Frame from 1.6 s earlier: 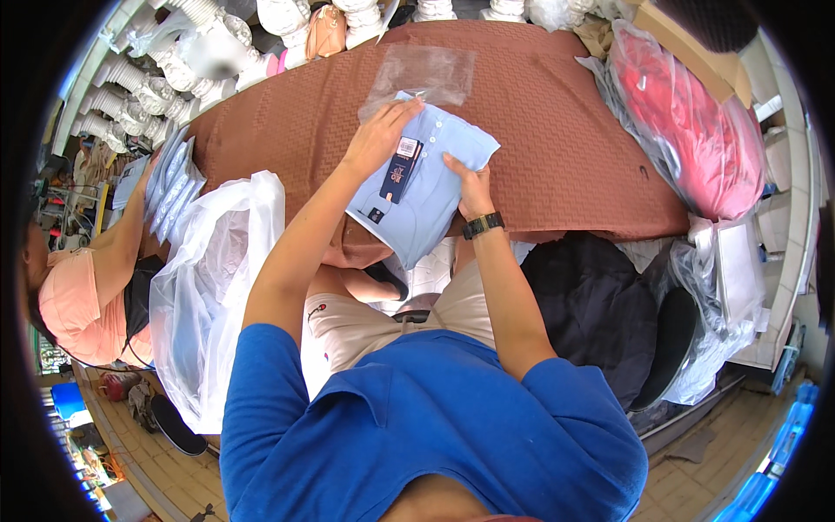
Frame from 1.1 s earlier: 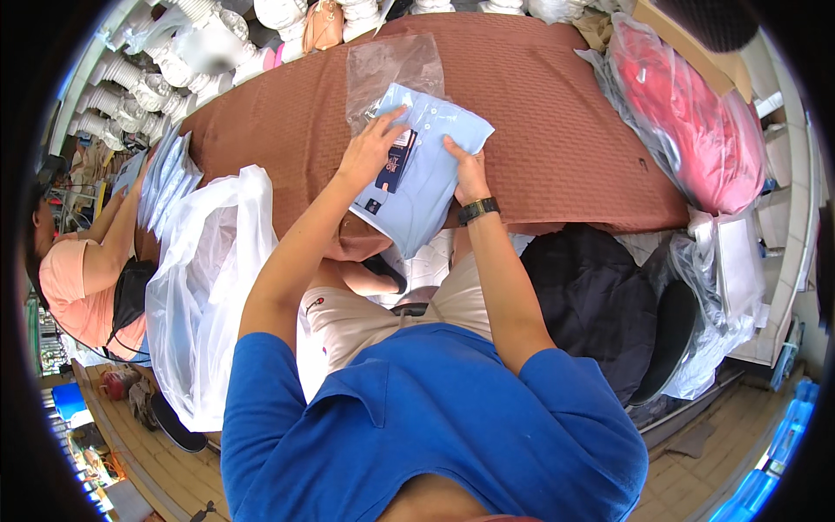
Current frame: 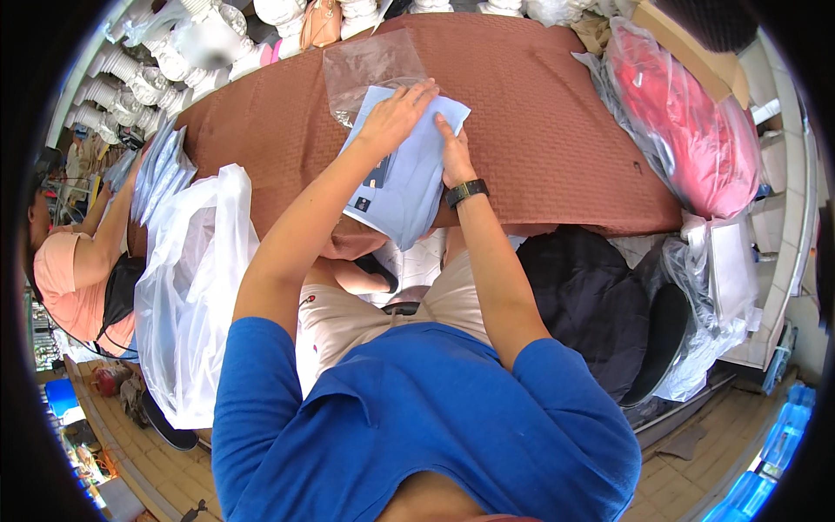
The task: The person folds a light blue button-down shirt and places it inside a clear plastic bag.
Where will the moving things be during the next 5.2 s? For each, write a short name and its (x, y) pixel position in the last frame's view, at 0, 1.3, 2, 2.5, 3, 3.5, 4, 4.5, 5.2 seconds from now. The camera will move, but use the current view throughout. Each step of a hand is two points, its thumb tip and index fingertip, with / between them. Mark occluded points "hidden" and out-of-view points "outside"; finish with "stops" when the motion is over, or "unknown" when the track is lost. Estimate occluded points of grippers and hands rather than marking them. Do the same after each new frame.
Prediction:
folded light blue shirt: (407, 166) (387, 163) stops
clear plastic bag: (374, 74) (384, 67) (395, 66) (394, 77) (397, 67) (386, 62) (382, 54) (385, 54) (392, 59)
left hand: (406, 114)/(434, 88) (416, 119)/(449, 100) (409, 124)/(440, 106) (388, 145)/(418, 130) (347, 105)/(352, 107) (365, 100)/(361, 92) (377, 98)/(367, 89) (389, 73)/(376, 61) (365, 75)/(343, 58)
right hand: (438, 114)/(436, 109) (427, 107)/(425, 98) (436, 113)/(451, 106) (430, 122)/(453, 111) (435, 119)/(452, 102) (401, 129)/(379, 95) (402, 81)/(409, 81) (407, 69)/(410, 69) (449, 110)/(472, 94)

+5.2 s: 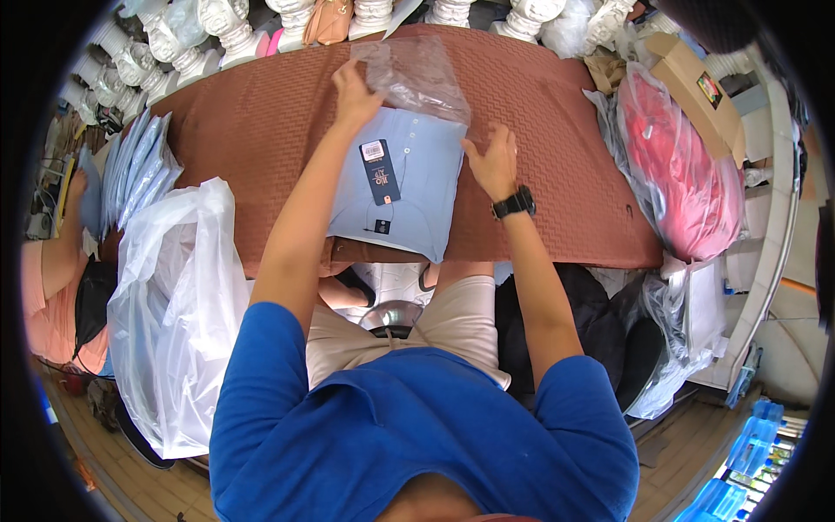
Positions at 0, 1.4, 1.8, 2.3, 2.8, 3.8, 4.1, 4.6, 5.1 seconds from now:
folded light blue shirt: (398, 183) (410, 189) (414, 180) (409, 186) (411, 183) (412, 187) (413, 182) (414, 182) (419, 178)
clear plastic bag: (412, 77) (402, 94) stops
left hand: (375, 86)/(354, 64) (361, 176)/(338, 167) (376, 140)/(368, 141) (369, 153)/(353, 140) (399, 171)/(393, 146) (378, 231)/(353, 213) (380, 224)/(354, 209) (389, 220)/(390, 216) (395, 220)/(401, 218)
right hand: (462, 139)/(486, 125) (476, 208)/(493, 195) (454, 155)/(463, 142) (453, 164)/(464, 148) (408, 179)/(410, 159) (463, 214)/(484, 206) (455, 212)/(468, 208) (461, 207)/(465, 207) (437, 246)/(405, 249)

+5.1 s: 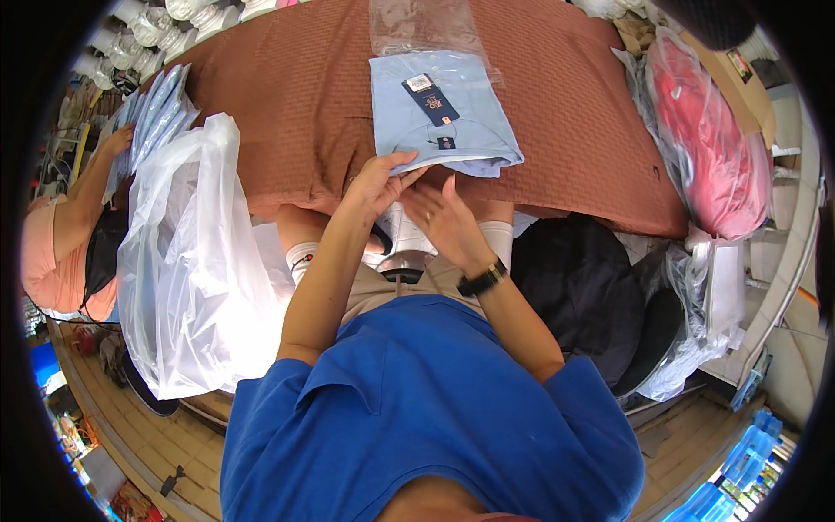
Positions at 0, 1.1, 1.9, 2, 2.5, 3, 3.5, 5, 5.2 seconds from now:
folded light blue shirt: (440, 112) (448, 108) (452, 116) (460, 121) (464, 130) stops
clear plastic bag: (428, 30) (428, 30) (424, 19) (429, 22) (411, 20) (415, 12) outside (388, 26) (387, 25)
left hand: (413, 152)/(420, 152) (389, 66)/(391, 55) (384, 40)/(381, 38) (386, 40)/(384, 35) (353, 49)/(358, 42) (378, 55)/(362, 37) outside (399, 92)/(403, 58) (384, 83)/(392, 55)
right hand: (455, 178)/(423, 183) (462, 150)/(453, 145) (467, 155)/(461, 147) (476, 157)/(471, 150) (478, 186)/(471, 183) (397, 58)/(398, 45) outside (400, 84)/(420, 61) (430, 82)/(453, 47)

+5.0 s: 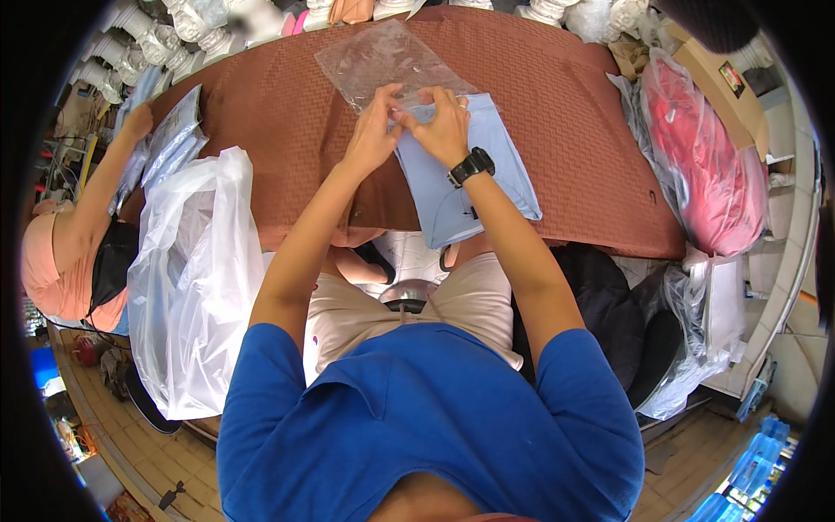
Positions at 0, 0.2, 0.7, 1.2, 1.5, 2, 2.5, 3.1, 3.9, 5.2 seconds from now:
clear plastic bag: (389, 67) (387, 66) (389, 68) (391, 52) (383, 60) (388, 63) (401, 62) (403, 68) (412, 68) (430, 73)
left hand: (400, 128)/(403, 94) (386, 119)/(394, 91) (400, 125)/(419, 112) (376, 87)/(401, 63) (374, 95)/(384, 68) (384, 120)/(404, 81) (404, 131)/(442, 98) (452, 125)/(470, 112) (478, 105)/(509, 87) (465, 127)/(508, 109)
right hand: (401, 121)/(420, 97) (430, 119)/(452, 82) (467, 121)/(486, 122) (474, 124)/(472, 110) (480, 124)/(479, 111) (488, 125)/(488, 112) (485, 121)/(486, 108) (484, 96)/(473, 98) (483, 101)/(480, 88) (492, 112)/(494, 101)

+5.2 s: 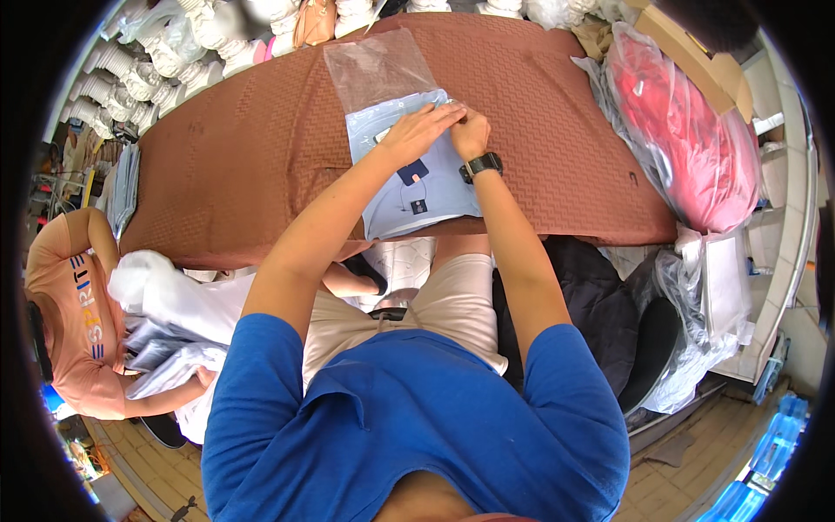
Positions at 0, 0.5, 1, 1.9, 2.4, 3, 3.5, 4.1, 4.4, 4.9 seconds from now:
folded light blue shirt: (414, 167) (410, 164) (414, 165) (397, 159) (395, 155) (397, 153) (400, 130) (411, 133) stops
clear plastic bag: (386, 84) (392, 90) (399, 103) (405, 113) (407, 113) (408, 101) (413, 90) (429, 93) stops
left hand: (424, 132)/(464, 108) (434, 141)/(466, 124) (379, 195)/(359, 184) (332, 187)/(373, 168) (386, 182)/(386, 167) (393, 183)/(390, 166) (402, 148)/(393, 129) (399, 161)/(398, 151) (391, 163)/(369, 163) (410, 165)/(395, 160)
right hand: (452, 113)/(454, 102) (461, 139)/(462, 141) (462, 177)/(470, 183) (430, 191)/(428, 180) (426, 195)/(437, 193) (430, 147)/(425, 137) (431, 133)/(424, 129) (429, 137)/(426, 130) (426, 147)/(423, 141) (436, 124)/(434, 121)

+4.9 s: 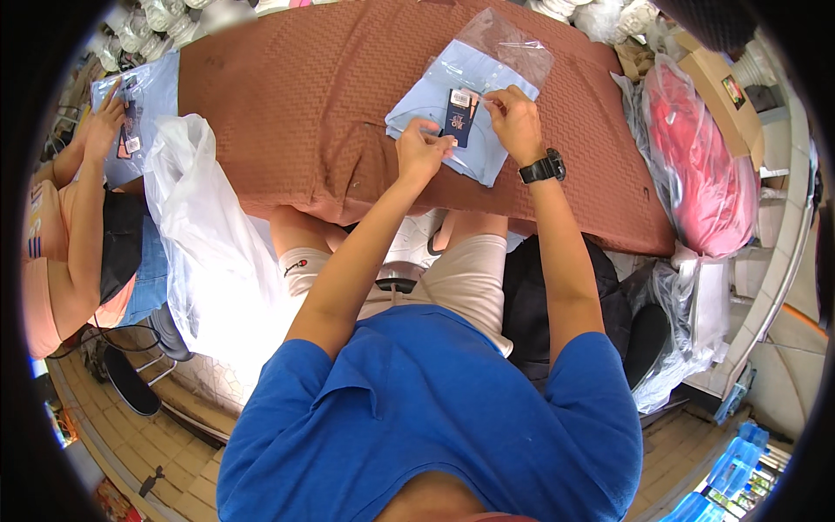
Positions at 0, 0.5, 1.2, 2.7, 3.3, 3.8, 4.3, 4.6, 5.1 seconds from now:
folded light blue shirt: (461, 110) (462, 110) (461, 109) (464, 100) (480, 92) (480, 104) (495, 55) (466, 95) (463, 94)
clear plastic bag: (484, 73) (487, 72) (488, 72) (490, 78) (495, 81) (468, 108) (488, 79) (460, 120) (453, 118)
left hand: (452, 137)/(437, 129) (458, 134)/(442, 121) (458, 145)/(458, 134) (452, 135)/(433, 106) (464, 129)/(450, 104) (457, 127)/(447, 101) (470, 100)/(500, 72) (452, 161)/(468, 129) (472, 158)/(483, 129)
right hand: (490, 104)/(487, 100) (478, 112)/(474, 107) (473, 114)/(469, 108) (465, 119)/(458, 108) (459, 133)/(451, 117) (416, 153)/(411, 137) (457, 151)/(480, 134) (430, 220)/(437, 203) (490, 141)/(496, 133)

